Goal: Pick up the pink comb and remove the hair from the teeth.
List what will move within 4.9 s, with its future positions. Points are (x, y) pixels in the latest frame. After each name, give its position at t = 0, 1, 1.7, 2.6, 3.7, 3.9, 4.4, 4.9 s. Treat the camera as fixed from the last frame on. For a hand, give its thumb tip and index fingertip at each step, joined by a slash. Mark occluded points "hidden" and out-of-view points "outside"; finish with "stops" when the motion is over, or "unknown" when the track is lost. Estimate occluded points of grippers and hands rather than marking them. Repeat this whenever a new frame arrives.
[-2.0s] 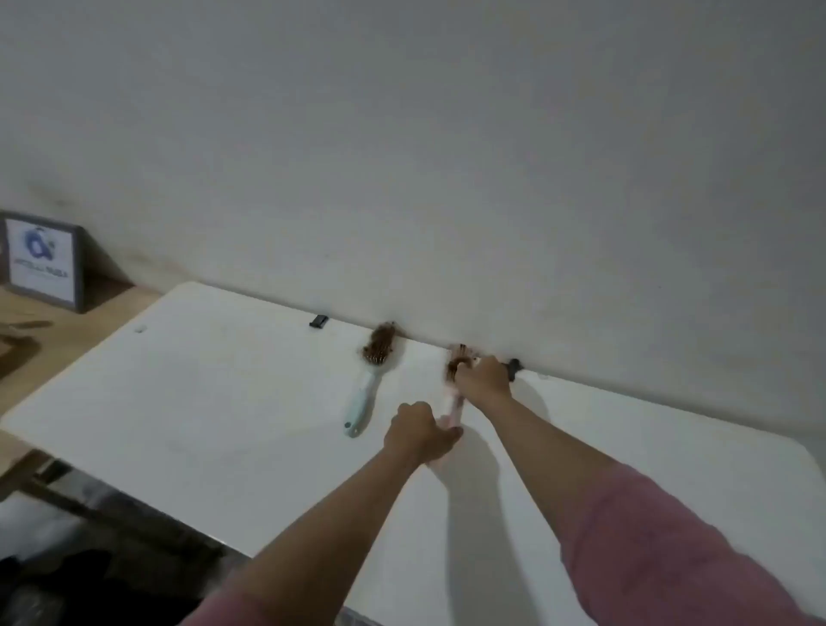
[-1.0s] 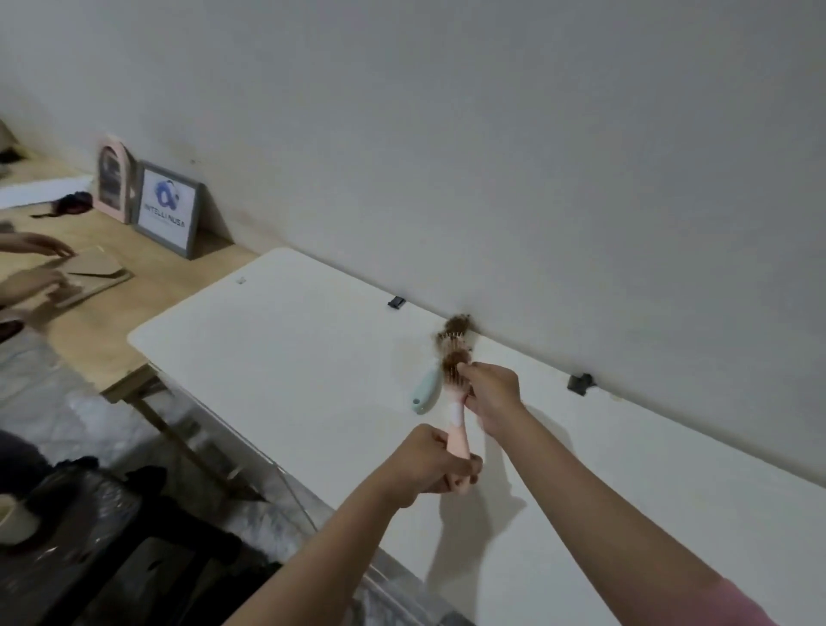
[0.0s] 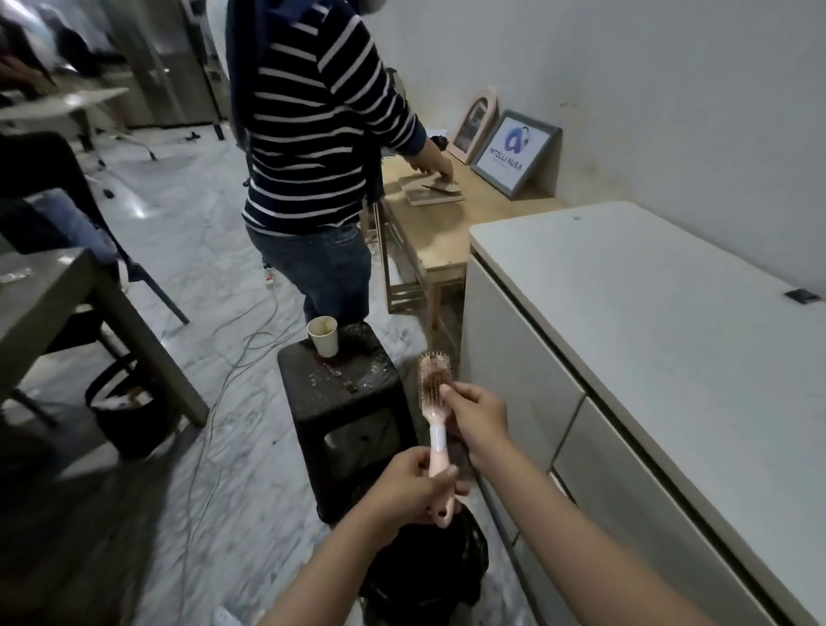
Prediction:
pink hairbrush: (438, 430) (398, 528) (279, 528) (353, 499) (308, 506) (291, 508) (314, 501) (351, 510)
clump of brown hair: (435, 385) (404, 483) (500, 467) hidden hidden hidden hidden hidden
left hand: (457, 465)/(455, 464) (406, 556)/(411, 573) (301, 542)/(305, 535) (359, 506)/(365, 525) (321, 514)/(328, 526) (303, 517)/(312, 529) (321, 508)/(332, 527) (354, 518)/(363, 545)
right hand: (438, 390)/(439, 387) (417, 484)/(417, 496) (518, 468)/(518, 485) (440, 474)/(441, 452) (426, 449)/(419, 462) (433, 449)/(428, 457) (427, 482)/(415, 477) (409, 469)/(407, 452)

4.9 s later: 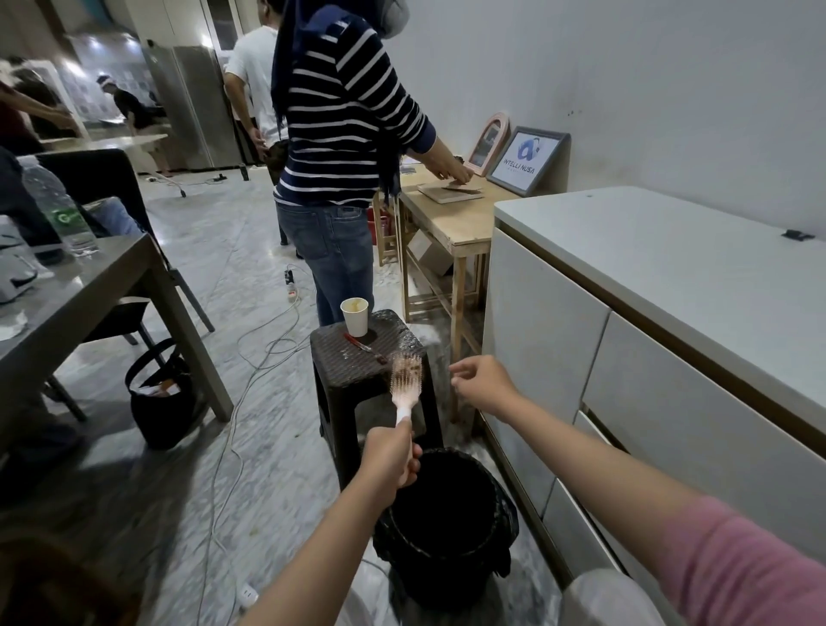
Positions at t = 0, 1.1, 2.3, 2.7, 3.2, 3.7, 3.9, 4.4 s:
pink hairbrush: (404, 409) (357, 416) (383, 403) (404, 407) (410, 412) (402, 405) (372, 407) (333, 421)
left hand: (406, 418)/(416, 439) (364, 428)/(380, 434) (385, 414)/(397, 431) (405, 417)/(416, 436) (412, 425)/(414, 453) (403, 413)/(415, 436) (380, 417)/(394, 427) (342, 436)/(355, 439)
right hand: (454, 382)/(450, 372) (457, 366)/(454, 374) (481, 391)/(469, 384) (437, 369)/(435, 362) (408, 371)/(405, 369) (422, 367)/(422, 365) (442, 369)/(435, 367) (500, 365)/(494, 364)

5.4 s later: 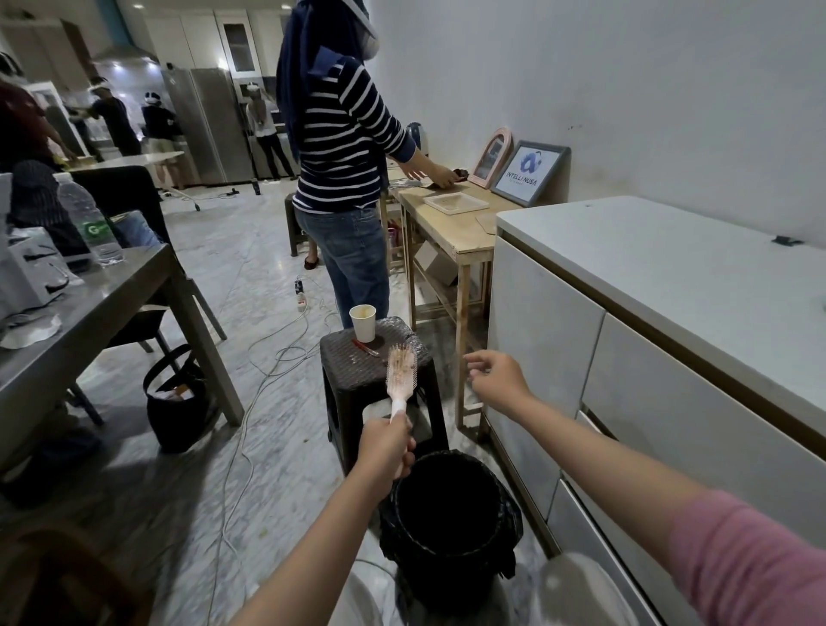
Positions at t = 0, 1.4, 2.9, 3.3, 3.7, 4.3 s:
pink hairbrush: (399, 403) (422, 405) (345, 443) (352, 434) (378, 414) (397, 413)
left hand: (401, 415)/(412, 430) (419, 423)/(432, 443) (351, 450)/(364, 465) (356, 442)/(370, 463) (378, 423)/(392, 441) (396, 424)/(410, 441)
right hand: (476, 376)/(464, 363) (462, 335)/(464, 342) (525, 316)/(524, 317) (513, 342)/(511, 336) (488, 373)/(474, 367) (440, 367)/(444, 366)

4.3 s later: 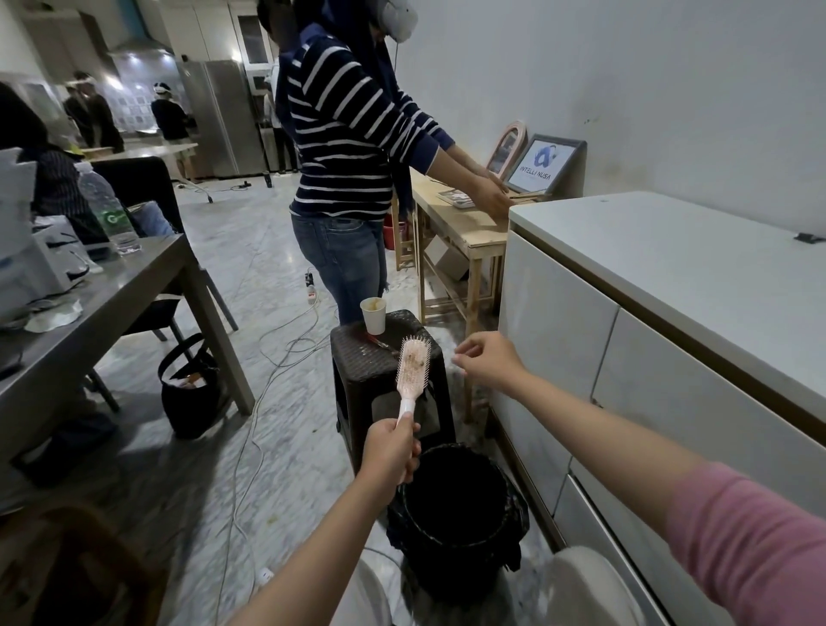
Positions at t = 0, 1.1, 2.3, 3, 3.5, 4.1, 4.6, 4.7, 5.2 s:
pink hairbrush: (408, 403) (421, 398) (350, 407) (385, 409) (428, 405) (431, 404) (426, 406) (425, 406) (353, 425)
left hand: (406, 414)/(421, 431) (422, 408)/(437, 425) (353, 415)/(368, 432) (386, 416)/(399, 434) (429, 417)/(437, 438) (436, 422)/(437, 449) (425, 418)/(439, 432) (424, 417)/(439, 432) (364, 429)/(385, 442)
right hand: (451, 359)/(455, 358) (456, 369)/(450, 369) (514, 383)/(502, 391) (482, 373)/(477, 367) (422, 364)/(448, 344) (437, 349)/(439, 354) (456, 351)/(457, 356) (462, 350)/(462, 353) (497, 344)/(497, 347)

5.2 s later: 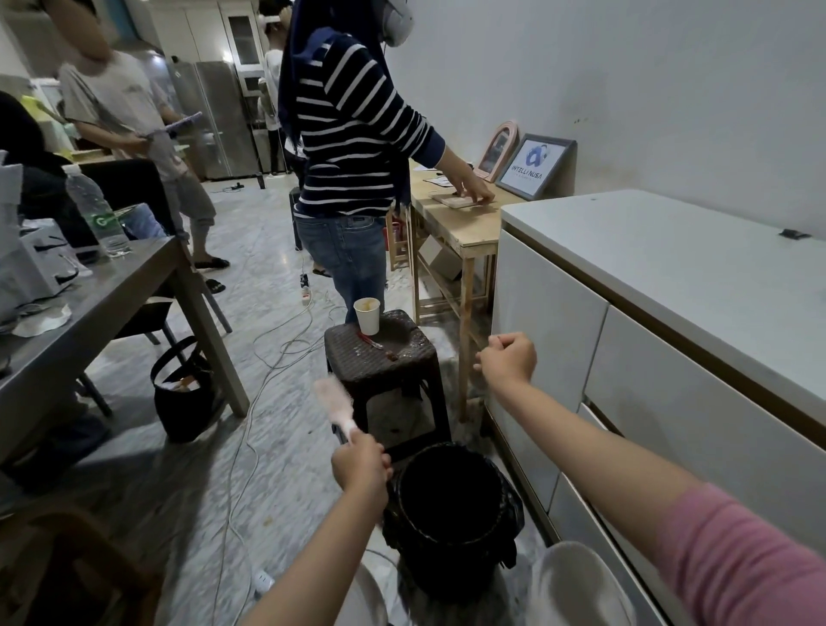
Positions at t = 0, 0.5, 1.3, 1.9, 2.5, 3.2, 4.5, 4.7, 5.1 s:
pink hairbrush: (346, 425) (374, 411) (411, 408) (414, 404) (405, 417) (368, 417) (416, 406) stops
left hand: (357, 429)/(378, 442) (380, 421)/(396, 433) (413, 419)/(428, 434) (415, 419)/(430, 435) (407, 425)/(421, 447) (376, 426)/(394, 445) (419, 417)/(432, 437) stops
right hand: (489, 342)/(489, 345) (489, 375)/(483, 369) (428, 368)/(438, 380) (410, 366)/(422, 379) (434, 383)/(435, 393) (475, 381)/(474, 384) (398, 385)/(427, 387) (394, 381)/(425, 378) (408, 381)/(424, 375)

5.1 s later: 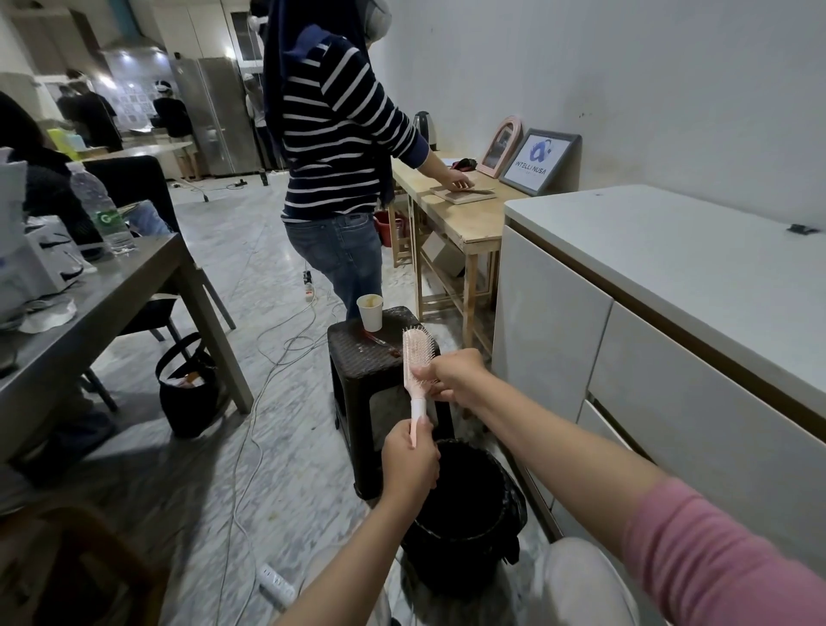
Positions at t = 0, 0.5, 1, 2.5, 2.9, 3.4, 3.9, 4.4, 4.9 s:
pink hairbrush: (418, 399) (415, 404) (402, 411) (435, 415) (430, 418) (405, 432) (388, 432) (385, 422) (403, 422)
left hand: (422, 417)/(432, 436) (418, 417)/(422, 444) (404, 423)/(418, 439) (434, 435)/(434, 459) (425, 433)/(430, 455) (405, 443)/(418, 462) (392, 440)/(400, 457) (387, 433)/(397, 450) (406, 434)/(412, 450)
right hand: (411, 377)/(426, 372) (428, 375)/(433, 384) (453, 376)/(451, 376) (458, 351)/(460, 354) (467, 351)/(461, 353) (492, 338)/(494, 341) (482, 359)/(476, 358) (483, 350)/(485, 358) (468, 352)/(470, 355)

